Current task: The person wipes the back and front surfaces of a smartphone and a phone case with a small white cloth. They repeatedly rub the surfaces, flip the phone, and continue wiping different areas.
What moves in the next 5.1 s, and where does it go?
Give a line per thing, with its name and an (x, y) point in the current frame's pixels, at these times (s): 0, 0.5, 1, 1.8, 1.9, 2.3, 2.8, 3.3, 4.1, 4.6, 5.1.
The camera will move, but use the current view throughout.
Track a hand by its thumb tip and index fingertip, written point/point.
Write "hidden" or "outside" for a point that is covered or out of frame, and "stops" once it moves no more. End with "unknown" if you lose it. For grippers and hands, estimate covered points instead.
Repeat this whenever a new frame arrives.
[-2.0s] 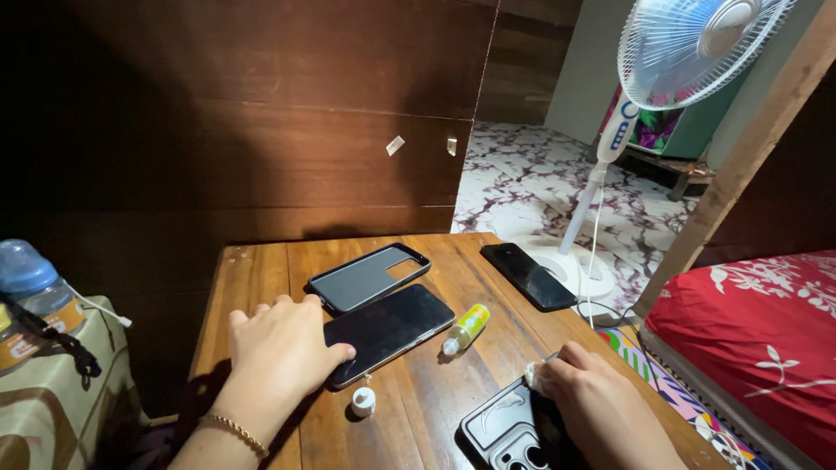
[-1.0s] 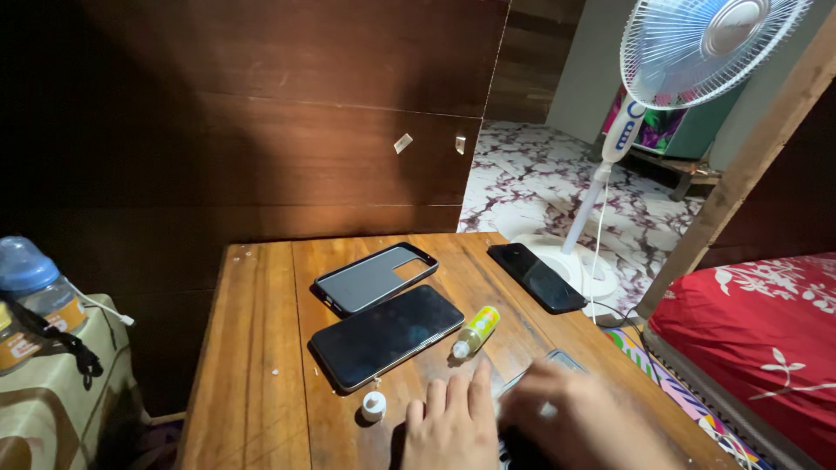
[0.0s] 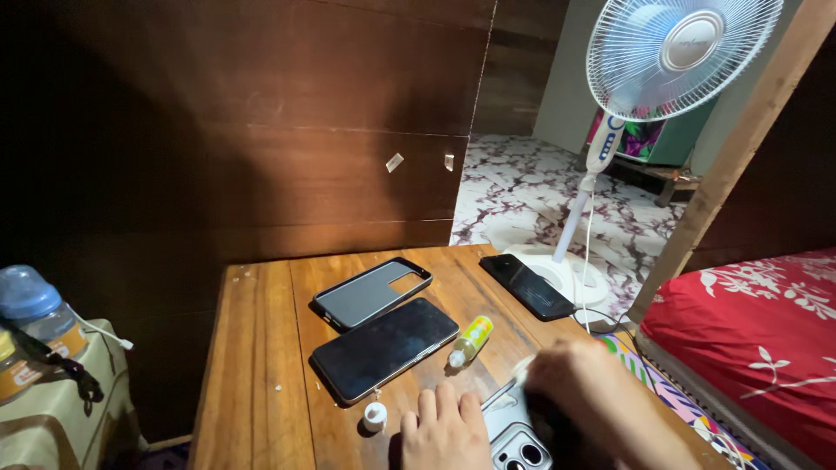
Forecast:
small white cloth: (524, 371) (534, 358) (531, 358) (513, 376) (510, 378) (501, 386) (525, 355) (544, 341) (575, 355) (544, 403) (559, 358)
grey patterned phone case with camera holes: (520, 420) (524, 415) (524, 412) (559, 385) (546, 385) (548, 380) (522, 396) (521, 391) (533, 393) (534, 391) (527, 385)
right hand: (538, 389)/(531, 384) (541, 371)/(545, 361) (537, 368)/(539, 358) (536, 393)/(523, 380) (547, 390)/(533, 386) (529, 410)/(519, 400) (540, 367)/(536, 358) (535, 360)/(538, 353) (573, 370)/(576, 368) (565, 406)/(563, 398) (564, 377)/(561, 372)

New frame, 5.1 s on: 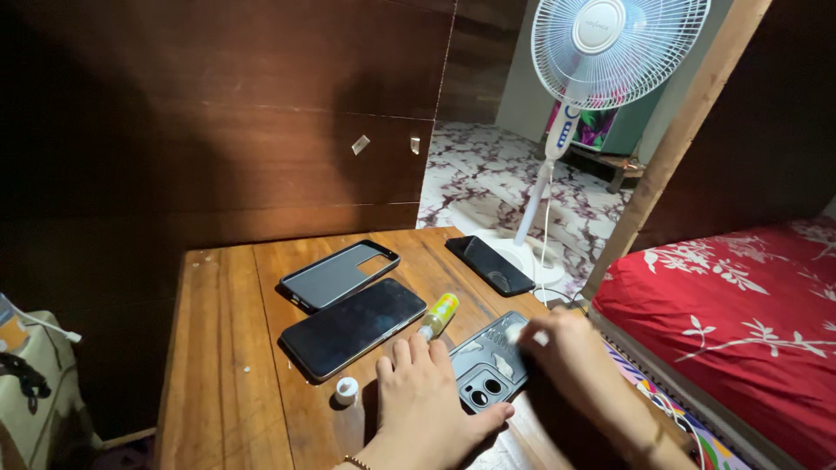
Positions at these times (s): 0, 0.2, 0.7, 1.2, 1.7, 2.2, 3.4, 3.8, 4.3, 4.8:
small white cloth: (517, 334) (492, 348) (475, 344) (507, 315) (483, 323) (518, 317) (485, 362) (484, 367) (502, 357) (528, 338)
left hand: (507, 414)/(437, 360) (506, 412)/(439, 354) (504, 416)/(435, 353) (505, 415)/(440, 353) (503, 417)/(435, 295) (498, 410)/(440, 344) (480, 417)/(449, 336) (483, 414)/(451, 334) (490, 412)/(449, 344) (487, 426)/(453, 340)
right hand: (522, 352)/(519, 347) (512, 352)/(513, 345) (492, 352)/(488, 346) (503, 322)/(502, 319) (494, 327)/(492, 324) (526, 318)/(529, 315) (496, 369)/(490, 359) (498, 367)/(493, 362) (516, 361)/(507, 358) (528, 350)/(522, 347)

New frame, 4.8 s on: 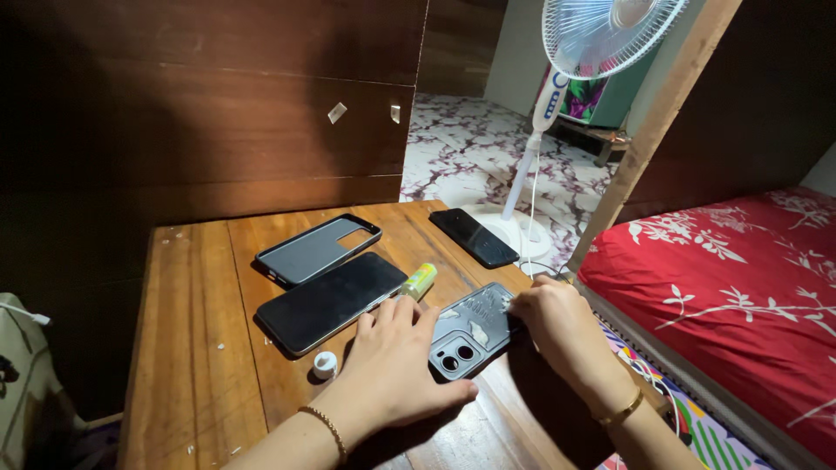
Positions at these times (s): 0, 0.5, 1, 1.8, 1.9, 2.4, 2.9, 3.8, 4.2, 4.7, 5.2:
small white cloth: (512, 305) hidden hidden hidden (476, 330) (502, 307) hidden hidden hidden hidden hidden
grey patterned phone case with camera holes: (470, 330) (469, 332) (486, 316) (457, 325) (460, 324) (463, 325) (454, 330) (460, 326) (454, 324) (452, 330) (460, 326)
left hand: (469, 394)/(435, 309) (467, 398)/(417, 320) (468, 394)/(403, 286) (466, 393)/(408, 305) (468, 393)/(406, 299) (465, 394)/(408, 319) (462, 393)/(407, 313) (468, 392)/(406, 315) (463, 387)/(407, 317) (465, 394)/(396, 260) (465, 396)/(405, 259)
right hand: (511, 318)/(506, 315) (516, 327)/(508, 323) (444, 334)/(423, 327) (486, 306)/(489, 310) (488, 337)/(482, 330) (504, 318)/(498, 318) (481, 297)/(482, 301) (482, 326)/(470, 321) (455, 319)/(457, 317) (470, 311)/(460, 297) (498, 292)/(499, 293)

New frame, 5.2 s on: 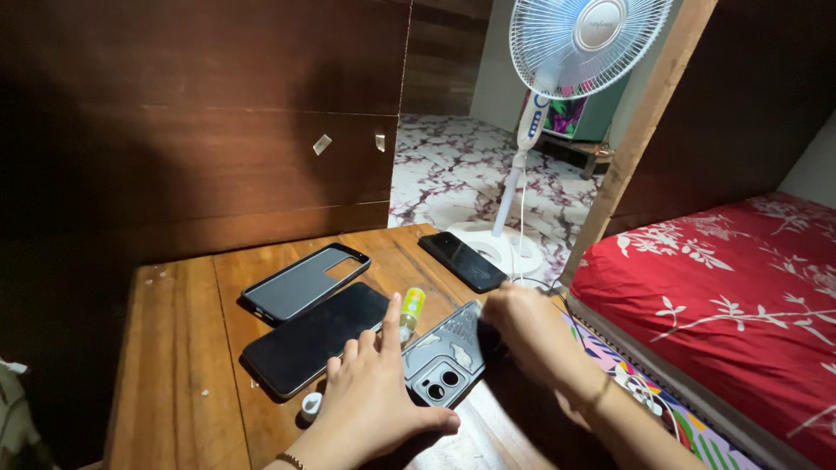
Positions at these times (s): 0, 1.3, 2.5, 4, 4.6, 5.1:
small white cloth: hidden (439, 315) (459, 298) (465, 298) (426, 338) (426, 338)
grey patterned phone case with camera holes: (447, 356) (437, 346) (444, 349) (447, 347) (459, 339) (461, 343)
left hand: (453, 430)/(389, 291) (431, 391)/(423, 400) (454, 403)/(399, 278) (455, 404)/(391, 281) (451, 391)/(424, 313) (447, 398)/(422, 321)
right hand: (484, 319)/(485, 320) (450, 322)/(452, 314) (461, 304)/(459, 300) (462, 311)/(456, 307) (592, 395)/(588, 353) (612, 443)/(609, 406)

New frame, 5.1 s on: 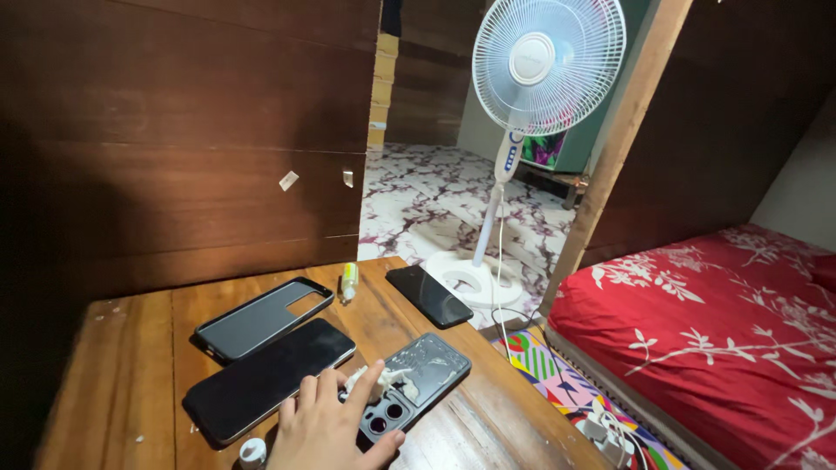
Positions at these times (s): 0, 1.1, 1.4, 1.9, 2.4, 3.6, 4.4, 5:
small white cloth: (375, 381) (359, 380) (380, 362) (410, 335) (421, 336) (387, 364) (358, 378) (382, 350)
grey patterned phone case with camera holes: (413, 384) (396, 384) (383, 387) (386, 391) (390, 387) (379, 397) (397, 377) (382, 383)
left hand: (395, 441)/(375, 361) (386, 448)/(333, 321) (387, 444)/(329, 325) (391, 441)/(333, 322) (396, 446)/(333, 322) (395, 446)/(333, 325) (394, 433)/(335, 384) (394, 431)/(329, 389)
right hand: outside/(554, 448) (374, 397)/(371, 394) (421, 365)/(414, 367) (412, 340)/(412, 343) (418, 344)/(420, 344) (390, 377)/(394, 372) (380, 390)/(379, 382) (393, 359)/(391, 352)

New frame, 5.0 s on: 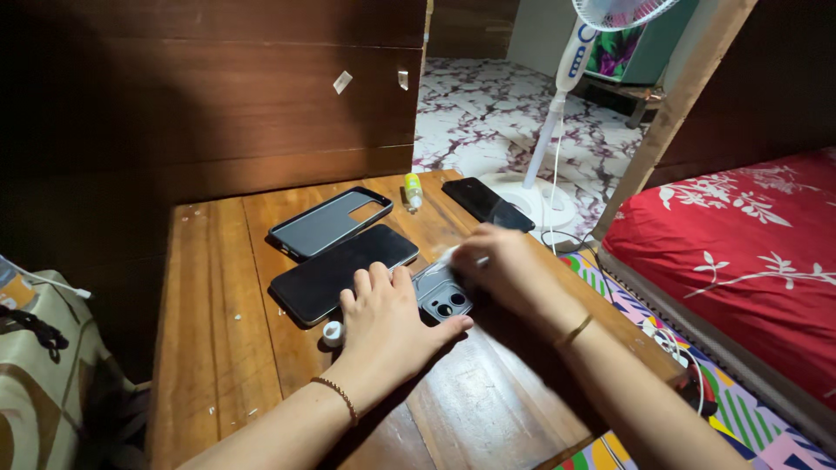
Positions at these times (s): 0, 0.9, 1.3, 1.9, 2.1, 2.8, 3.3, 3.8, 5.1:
small white cloth: (449, 256) (472, 246) (495, 260) (566, 251) (488, 299) (450, 303) (437, 303) (445, 309) (467, 317)
grey patterned phone case with camera holes: (452, 285) (450, 285) (458, 280) (477, 305) (474, 304) (493, 305) (462, 329) (461, 319) (465, 326)
left hand: (466, 326)/(402, 288) (465, 325)/(402, 288) (463, 324)/(402, 287) (477, 301)/(419, 245) (506, 361)/(451, 249) (470, 359)/(412, 247) (459, 366)/(432, 220) (446, 349)/(438, 225) (429, 336)/(444, 302)
right hand: (462, 264)/(459, 258) (475, 269)/(470, 265) (492, 272)/(489, 271) (584, 264)/(569, 259) (507, 310)/(500, 297) (467, 328)/(454, 323) (461, 325)/(446, 315) (483, 330)/(467, 318) (479, 339)/(462, 332)

